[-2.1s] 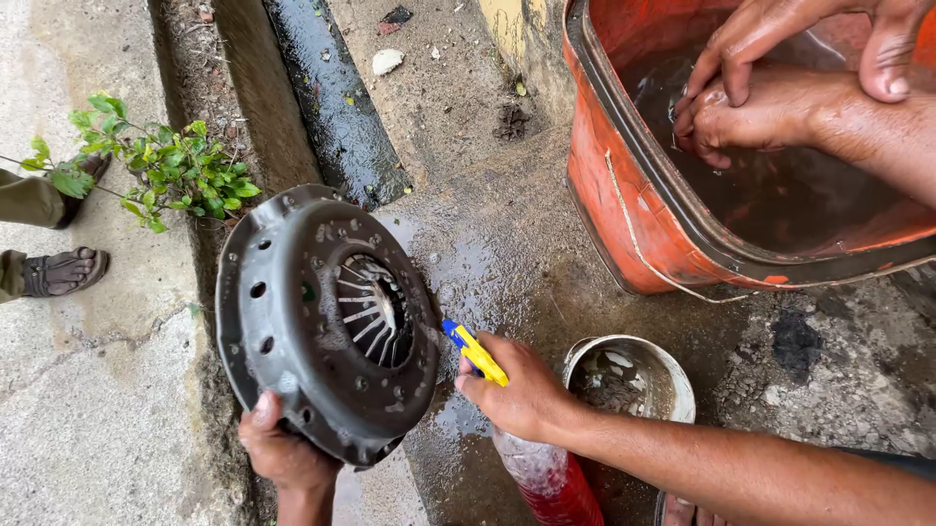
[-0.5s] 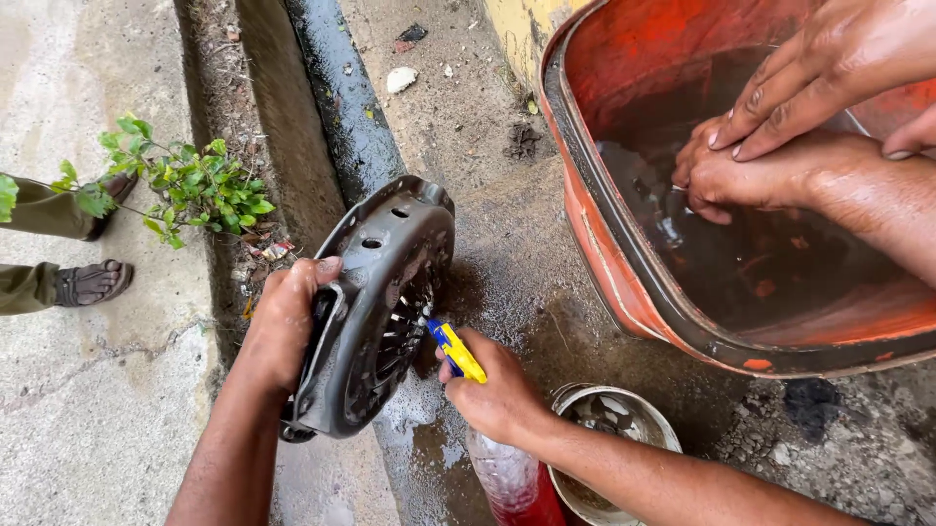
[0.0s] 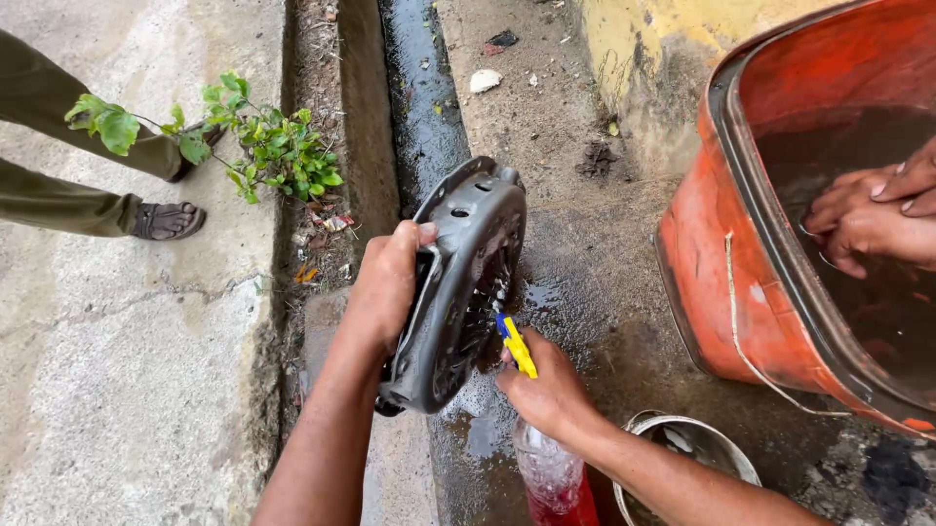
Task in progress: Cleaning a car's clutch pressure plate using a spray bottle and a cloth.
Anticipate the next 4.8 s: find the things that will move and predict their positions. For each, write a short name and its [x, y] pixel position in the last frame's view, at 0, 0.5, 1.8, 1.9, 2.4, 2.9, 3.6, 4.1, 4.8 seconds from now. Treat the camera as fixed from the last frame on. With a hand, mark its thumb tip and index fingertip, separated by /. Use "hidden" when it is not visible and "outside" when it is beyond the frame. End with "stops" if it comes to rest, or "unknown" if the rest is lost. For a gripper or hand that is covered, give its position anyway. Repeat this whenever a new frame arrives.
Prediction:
metal clutch pressure plate: [456, 285] [446, 286] [450, 287] [450, 286] [443, 298] [533, 343] [455, 345] [429, 324] [447, 351]
spray bottle with red liquid and yellow-blue nozzle: [547, 453] [551, 460] [554, 465] [555, 468] [562, 468] [610, 478] [559, 480] [564, 481] [549, 463]
left hand: [420, 227]/[438, 265] [398, 223]/[422, 259] [416, 222]/[431, 263] [414, 221]/[435, 262] [412, 381]/[402, 254] [492, 422]/[516, 321] [422, 336]/[465, 266] [381, 299]/[427, 258] [412, 356]/[442, 282]
right hand: [507, 378]/[507, 364] [493, 373]/[500, 363] [498, 369]/[510, 371] [501, 368]/[511, 356] [509, 372]/[515, 366] [594, 410]/[593, 380] [511, 403]/[514, 382] [510, 382]/[531, 415] [495, 380]/[515, 392]

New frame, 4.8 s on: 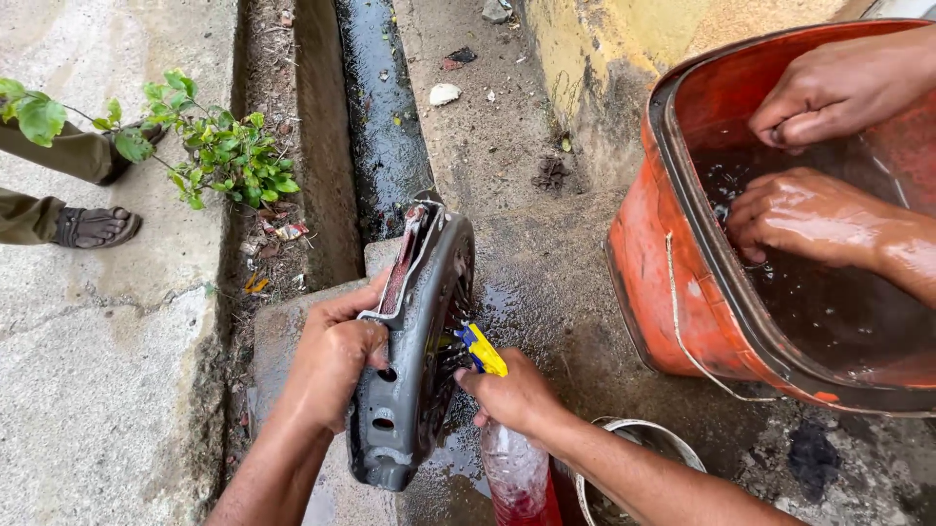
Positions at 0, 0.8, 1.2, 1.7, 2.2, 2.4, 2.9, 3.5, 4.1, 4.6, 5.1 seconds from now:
metal clutch pressure plate: [415, 343] [418, 342] [420, 342] [423, 336] [419, 323] [403, 288] [378, 259] [379, 354] [386, 350] [403, 337] [410, 339]
spray bottle with red liquid and yellow-blue nozzle: [512, 453] [516, 469] [515, 473] [524, 462] [534, 463] [538, 467] [539, 472] [521, 482] [500, 468] [506, 459] [513, 463]
left hand: [381, 348]/[411, 277] [380, 348]/[416, 279] [385, 353]/[424, 292] [380, 346]/[422, 271] [373, 320]/[415, 247] [361, 233]/[388, 226] [341, 301]/[347, 283] [323, 366]/[326, 358] [333, 348]/[338, 330] [376, 331]/[385, 330] [379, 333]/[388, 325]
right hand: [460, 375]/[479, 387] [474, 408]/[477, 418] [474, 403]/[482, 417] [488, 385]/[485, 388] [500, 387]/[489, 373] [497, 388]/[493, 376] [505, 402]/[495, 384] [472, 414]/[469, 393] [453, 407]/[454, 394] [468, 386]/[467, 393] [468, 388]/[470, 396]

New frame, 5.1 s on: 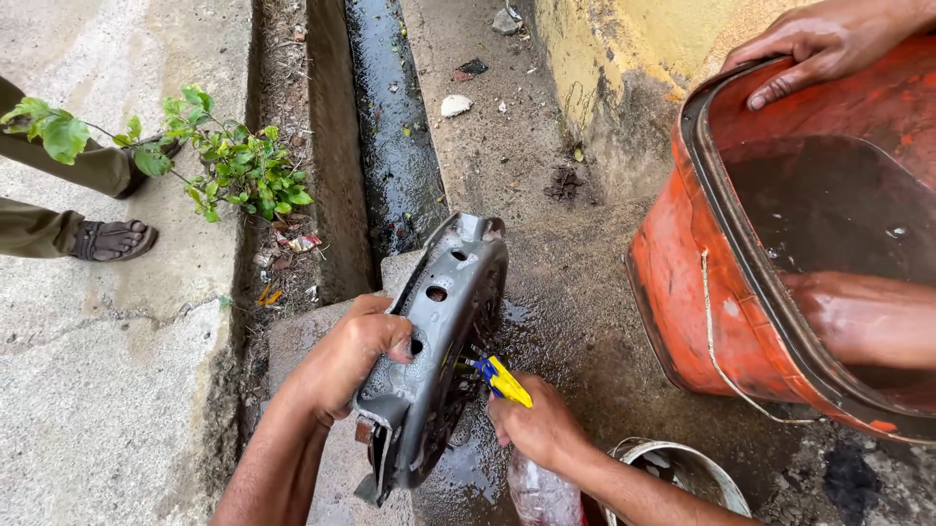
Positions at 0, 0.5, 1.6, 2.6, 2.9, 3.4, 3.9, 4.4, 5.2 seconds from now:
metal clutch pressure plate: [434, 355] [435, 355] [408, 368] [462, 356] [467, 355] [462, 354] [455, 350] [449, 345] [436, 320]
spray bottle with red liquid and yellow-blue nozzle: [541, 485] [544, 492] [563, 525] [541, 491] [533, 485] [537, 489] [541, 484] [538, 488] [560, 497]
left hand: [404, 349]/[411, 341] [401, 344]/[410, 321] [359, 369]/[388, 390] [477, 280]/[471, 314] [482, 294]/[473, 323] [478, 287]/[474, 315] [463, 284]/[463, 309] [459, 279]/[453, 303] [446, 191]/[465, 225]
right hand: [493, 406]/[495, 413] [497, 422]/[496, 417] [511, 439]/[513, 438] [497, 412]/[493, 403] [496, 407]/[495, 415] [500, 402]/[498, 394] [486, 395]/[492, 399] [485, 405]/[488, 396] [510, 400]/[510, 394]

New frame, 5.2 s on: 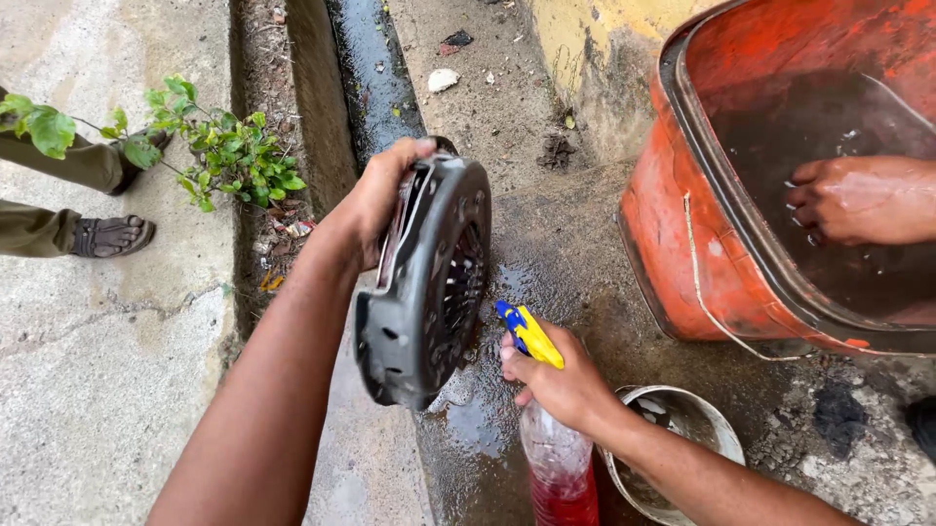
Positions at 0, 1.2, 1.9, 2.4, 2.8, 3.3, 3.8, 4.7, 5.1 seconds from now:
metal clutch pressure plate: [427, 278] [437, 347] [433, 329] [418, 333] [421, 338] [441, 320] [427, 316] [431, 308] [419, 292]
spray bottle with red liquid and yellow-blue nozzle: [554, 441] [587, 467] [547, 447] [598, 395] [608, 298] [610, 290] [610, 290] [605, 320] outside
left hand: [429, 148]/[451, 184] [407, 289]/[435, 265] [385, 272]/[422, 273] [380, 276]/[411, 282] [392, 295]/[400, 265] [422, 279]/[399, 261] [422, 287]/[407, 247] [451, 268]/[403, 224] [421, 249]/[391, 212]
right hand: [503, 353]/[503, 348] [558, 382]/[559, 364] [484, 364]/[500, 373] [586, 339]/[572, 314] [592, 246]/[601, 221] [608, 442]/[656, 406] [520, 355]/[495, 273] [590, 309]/[616, 307] [820, 245]/[828, 238]

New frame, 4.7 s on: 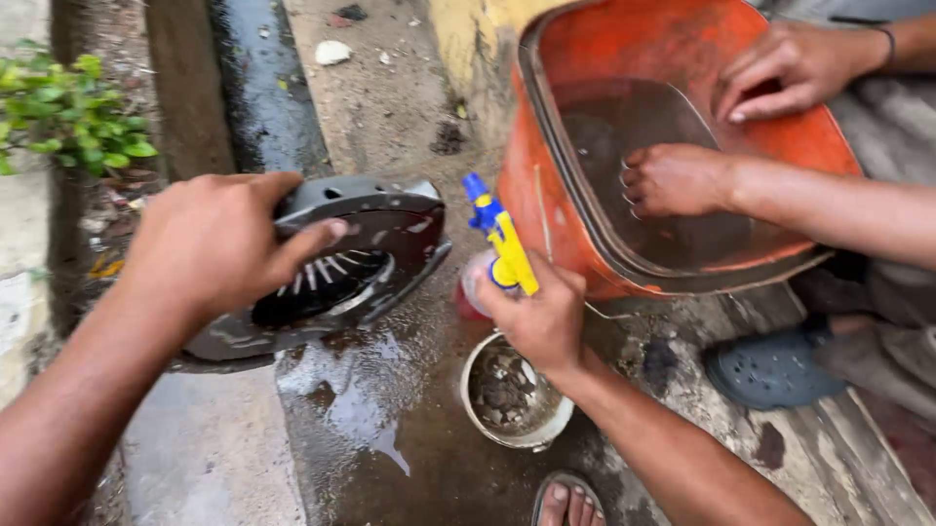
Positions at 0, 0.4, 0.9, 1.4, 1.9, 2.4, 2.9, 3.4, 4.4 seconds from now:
metal clutch pressure plate: [322, 275] [310, 266] [307, 265] [294, 296] [295, 288] [301, 287] [304, 283] [313, 283] [301, 284]
spray bottle with red liquid and yellow-blue nozzle: [488, 275] [790, 481] [708, 374] [666, 374] stops
left hand: [342, 232]/[289, 188] [311, 219]/[277, 180] [314, 205]/[273, 168] [318, 204]/[317, 166] [302, 210]/[324, 187] [314, 220]/[326, 188] [316, 240]/[321, 184] [334, 230]/[346, 181] [321, 221]/[324, 178]
right hand: [479, 273]/[502, 270] [662, 223]/[666, 218] [647, 222]/[651, 219] [620, 156]/[614, 172] [428, 472]/[425, 435] [317, 384]/[298, 326] [322, 392]/[300, 325] [292, 398]/[283, 312] [289, 382]/[282, 319]

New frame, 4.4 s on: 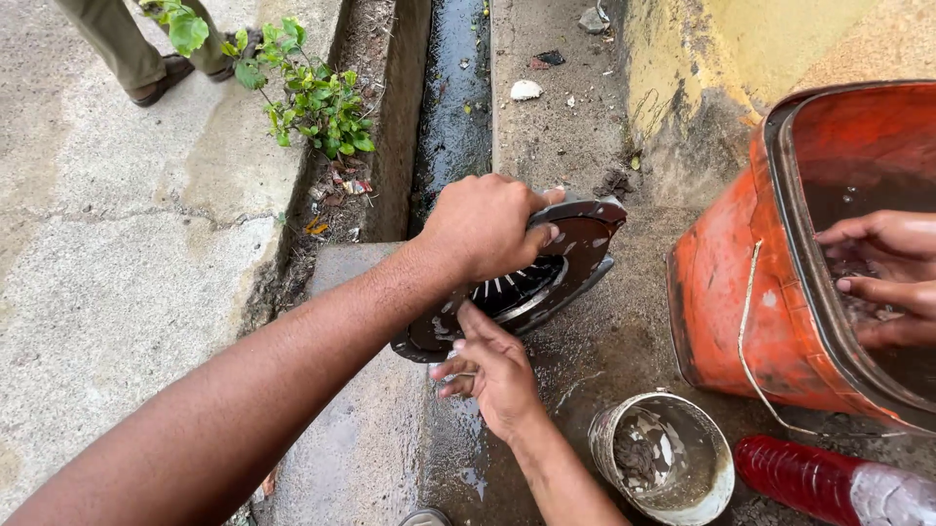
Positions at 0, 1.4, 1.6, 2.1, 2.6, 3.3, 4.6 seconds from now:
small dirty gray cloth: [636, 459] [641, 474] [617, 345] [616, 306] [554, 338] [515, 314] [500, 315]
left hand: [553, 234]/[560, 199] [557, 231]/[540, 202] [567, 235]/[552, 209] [558, 227]/[541, 214] [546, 226]/[543, 202] [545, 236]/[551, 206] [555, 235]/[553, 213]
right hand: [455, 364]/[459, 307] [664, 453]/[635, 455] [609, 355]/[602, 363] [585, 312]/[606, 332] [558, 341]/[548, 326] [516, 330]/[501, 310] [503, 320]/[500, 302]

